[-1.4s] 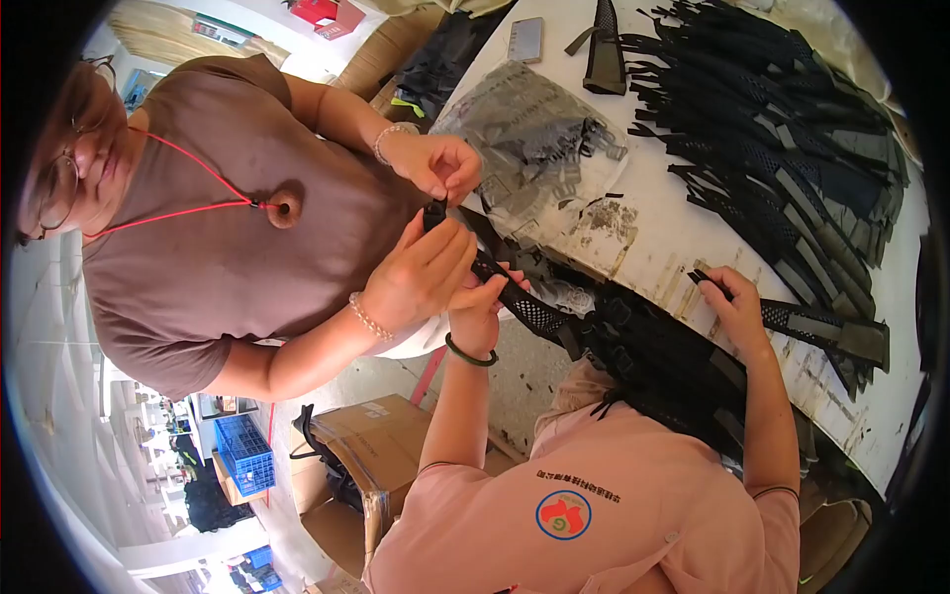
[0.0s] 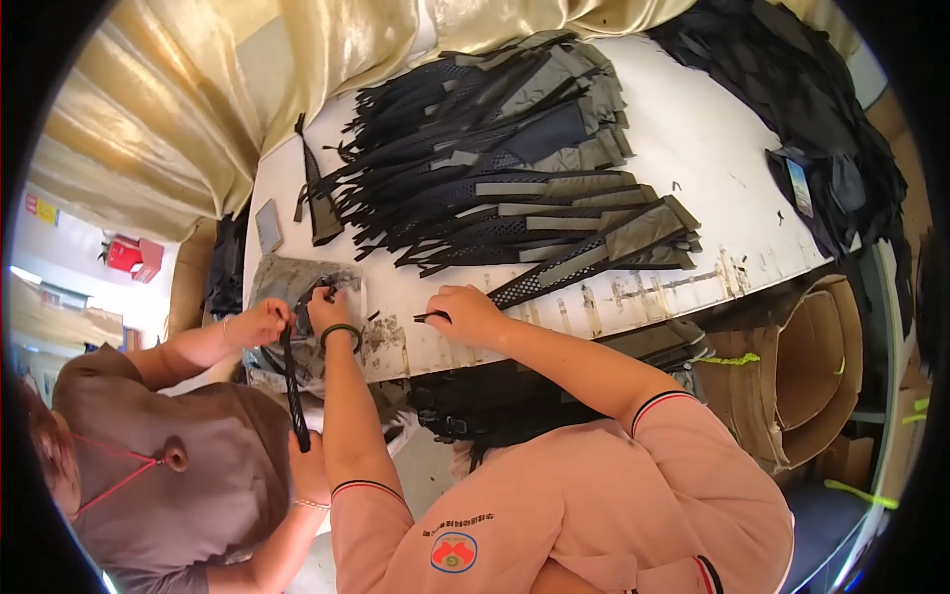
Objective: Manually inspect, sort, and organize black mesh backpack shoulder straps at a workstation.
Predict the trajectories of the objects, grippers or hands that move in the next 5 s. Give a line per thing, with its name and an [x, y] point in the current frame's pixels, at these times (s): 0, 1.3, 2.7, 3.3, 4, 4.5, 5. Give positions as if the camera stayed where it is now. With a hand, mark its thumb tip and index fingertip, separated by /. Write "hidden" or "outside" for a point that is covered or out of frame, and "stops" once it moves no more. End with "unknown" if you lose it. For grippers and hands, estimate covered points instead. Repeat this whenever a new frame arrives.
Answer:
black mesh shoulder strap: [576, 263] [578, 256] [558, 250] [565, 251] [561, 298] [551, 295] [530, 298]
small black plastic buckle: [330, 294] hidden [414, 282] [382, 293] [418, 304] [419, 308] [406, 313]
left hand: [340, 292]/[331, 296] [453, 330]/[449, 317] [423, 288]/[416, 291] [387, 295]/[388, 297] [430, 305]/[422, 309] [427, 309]/[421, 313] [411, 316]/[407, 317]
right hand: [436, 323]/[439, 320] [600, 260]/[586, 245] [486, 323]/[474, 285] [436, 304]/[437, 292] [508, 351]/[496, 308] [624, 301]/[606, 279] [518, 315]/[511, 283]

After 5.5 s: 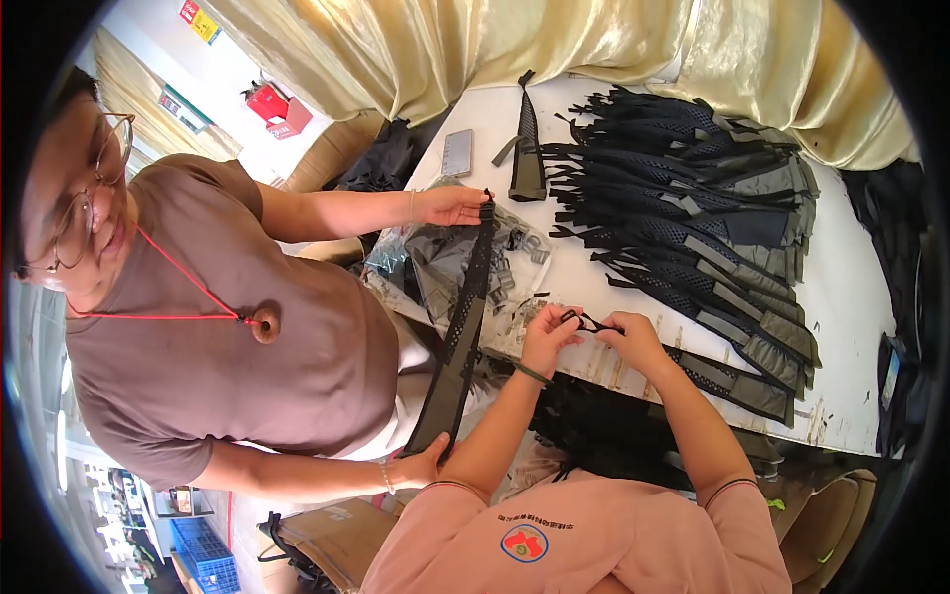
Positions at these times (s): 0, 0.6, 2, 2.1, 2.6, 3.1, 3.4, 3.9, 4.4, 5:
black mesh shoulder strap: [695, 370] [697, 370] [702, 373] [705, 374] [710, 377] [717, 382] [719, 387] [721, 384] [720, 380] [728, 385]
small black plastic buckle: [568, 316] [574, 318] [561, 318] [560, 317] [573, 326] [587, 326] [588, 324] [592, 330] [597, 321] [602, 329]
left hand: [575, 321]/[569, 320] [580, 323]/[574, 324] [570, 325]/[567, 323] [565, 323]/[564, 320] [572, 330]/[579, 314] [580, 328]/[585, 310] [579, 322]/[584, 308] [588, 321]/[586, 312] [588, 314]/[583, 305] [595, 318]/[593, 307]

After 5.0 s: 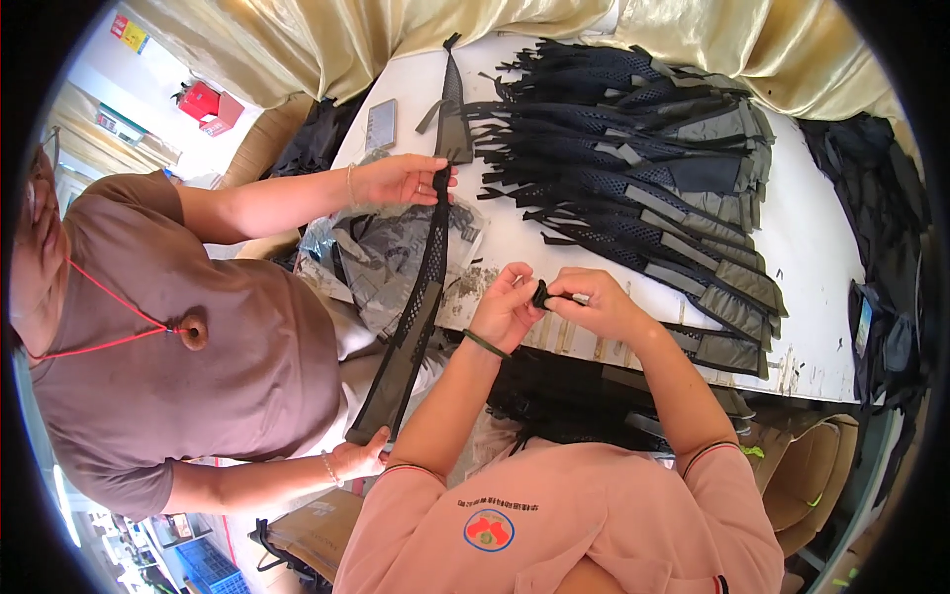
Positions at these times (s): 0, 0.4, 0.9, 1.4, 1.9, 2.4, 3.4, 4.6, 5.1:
black mesh shoulder strap: [684, 343] [690, 343] [689, 343] [688, 348] [689, 341] [680, 337] [644, 376] hidden hidden
black mesh shoulder strap: hidden hidden hidden hidden hidden [661, 272] [674, 277] [668, 335] [654, 337]
small black plastic buckle: [539, 294] [543, 300] [550, 308] [558, 300] [565, 294] [581, 304] hidden hidden hidden
left hand: [531, 282]/[529, 271] [534, 288]/[537, 276] [540, 297]/[542, 284] [550, 291]/[540, 275] [555, 296]/[556, 297] [568, 300]/[565, 296] [528, 369]/[521, 350] [550, 283]/[543, 279] [430, 237]/[411, 211]
right hand: [555, 309]/[552, 304] [565, 314]/[557, 305] [567, 320]/[562, 315] [576, 304]/[571, 289] [582, 310]/[577, 305] [581, 316]/[600, 301] [669, 284]/[675, 262] [620, 320]/[622, 281] [547, 310]/[543, 305]

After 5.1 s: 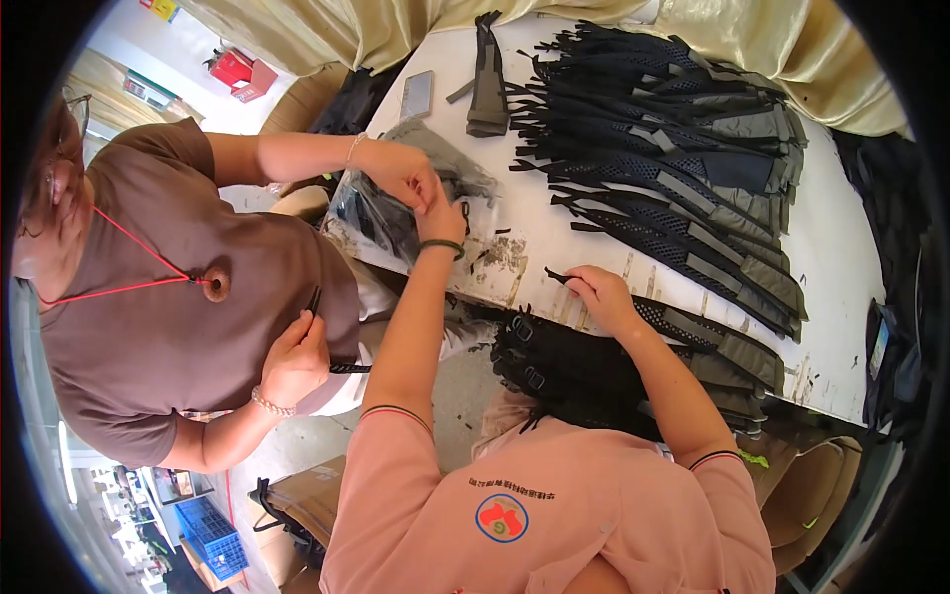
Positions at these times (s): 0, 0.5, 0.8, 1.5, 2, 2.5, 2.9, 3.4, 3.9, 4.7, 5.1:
black mesh shoulder strap: [675, 322] [673, 320] [668, 312] [668, 312] [668, 312] [668, 312] [689, 323] stops
clear plastic bag of buckles: [411, 200] [422, 188] [412, 212] [417, 173] [413, 185] [424, 182] stops
left hand: [459, 204]/[441, 177] [437, 190]/[441, 171] [371, 169]/[354, 170] [359, 111]/[346, 124] [349, 118]/[340, 129] [512, 200]/[510, 194] [557, 293]/[553, 284] [551, 280]/[554, 280] [559, 281]/[561, 272] [480, 218]/[464, 206] [479, 219]/[465, 204]
right hand: [570, 285]/[567, 279] [549, 282]/[545, 258] [457, 322]/[437, 274] [474, 285]/[469, 248] [473, 288]/[469, 254] [597, 281]/[594, 255] [625, 313]/[634, 294] [627, 301]/[638, 288] [572, 290]/[576, 287] [562, 280]/[560, 277] [558, 281]/[556, 277]

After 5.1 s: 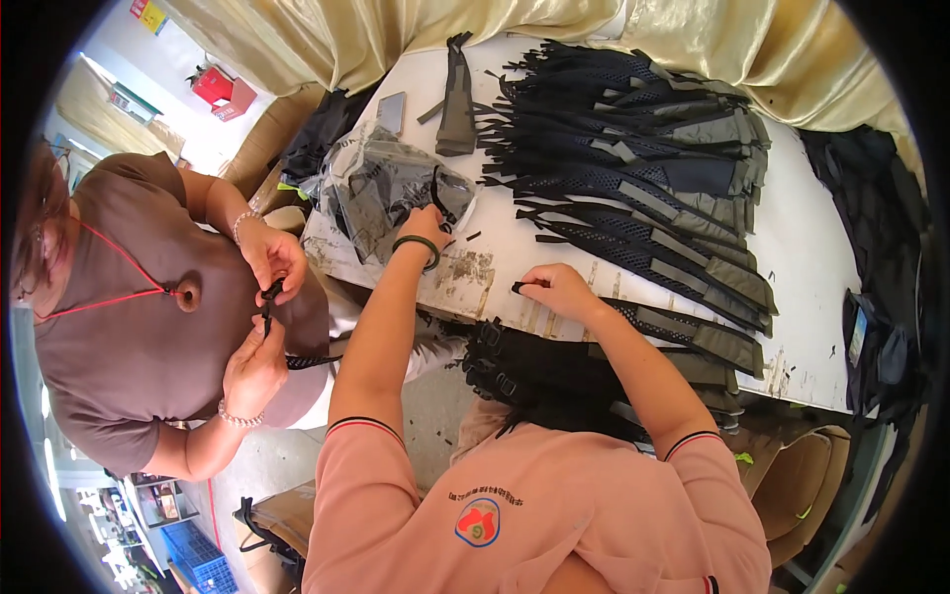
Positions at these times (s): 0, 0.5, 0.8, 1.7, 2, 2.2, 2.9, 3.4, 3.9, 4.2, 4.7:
black mesh shoulder strap: [661, 322] [665, 324] [663, 324] [689, 329] [691, 328] [692, 328] [676, 318] [672, 309] [687, 319] [622, 349] [595, 339]
small black plastic buckle: hidden hidden hidden [560, 271] [561, 274] [564, 271] [575, 277] [583, 286] [580, 316] [499, 328] hidden
left hand: [450, 236]/[436, 222] [454, 231]/[438, 219] [449, 239]/[433, 226] [547, 256]/[562, 270] [548, 260]/[558, 272] [549, 258]/[555, 271] [568, 265]/[562, 269] [583, 304]/[578, 283] [582, 331]/[577, 313] [503, 335]/[491, 318] [625, 251]/[634, 264]
right hand: [527, 293]/[525, 289] [530, 287]/[528, 284] [527, 288]/[525, 283] [575, 282]/[567, 278] [578, 292]/[577, 284] [581, 287]/[582, 279] [581, 298]/[587, 283] [585, 292]/[601, 281] [599, 281]/[597, 281] [663, 368]/[674, 359] [686, 276]/[687, 270]

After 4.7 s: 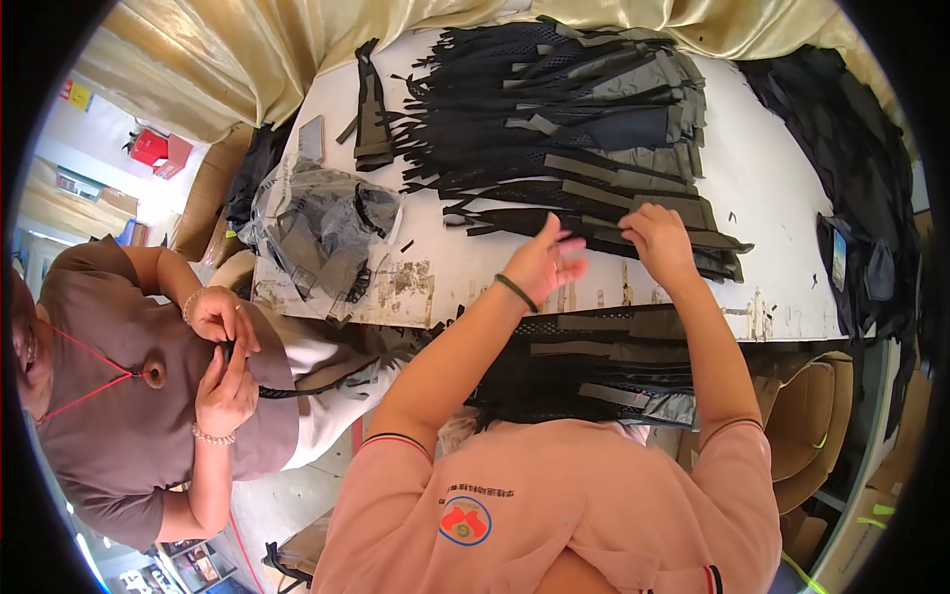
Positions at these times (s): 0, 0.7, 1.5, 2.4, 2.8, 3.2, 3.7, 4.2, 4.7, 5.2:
black mesh shoulder strap: [609, 230] [616, 295] [610, 294] [616, 305] [626, 299] [626, 301] [624, 301] [609, 289] stops
small black plastic buckle: hidden hidden hidden [452, 244] [494, 260] [499, 269] [503, 267] [508, 272] [524, 276] [522, 280]
left hand: [559, 226]/[574, 237] [484, 255]/[484, 252] [389, 242]/[383, 233] [447, 251]/[450, 241] [496, 275]/[495, 255] [498, 283]/[497, 261] [492, 280]/[494, 264] [504, 265]/[501, 268] [519, 288]/[513, 275] [527, 305]/[514, 275]
right hand: [633, 237]/[632, 230] [512, 271]/[508, 262] [508, 280]/[508, 279] [496, 271]/[494, 275] [514, 263]/[509, 268] [515, 272]/[510, 277] [514, 272]/[509, 267] [527, 286]/[522, 281] [525, 291]/[543, 273] [530, 288]/[551, 267]

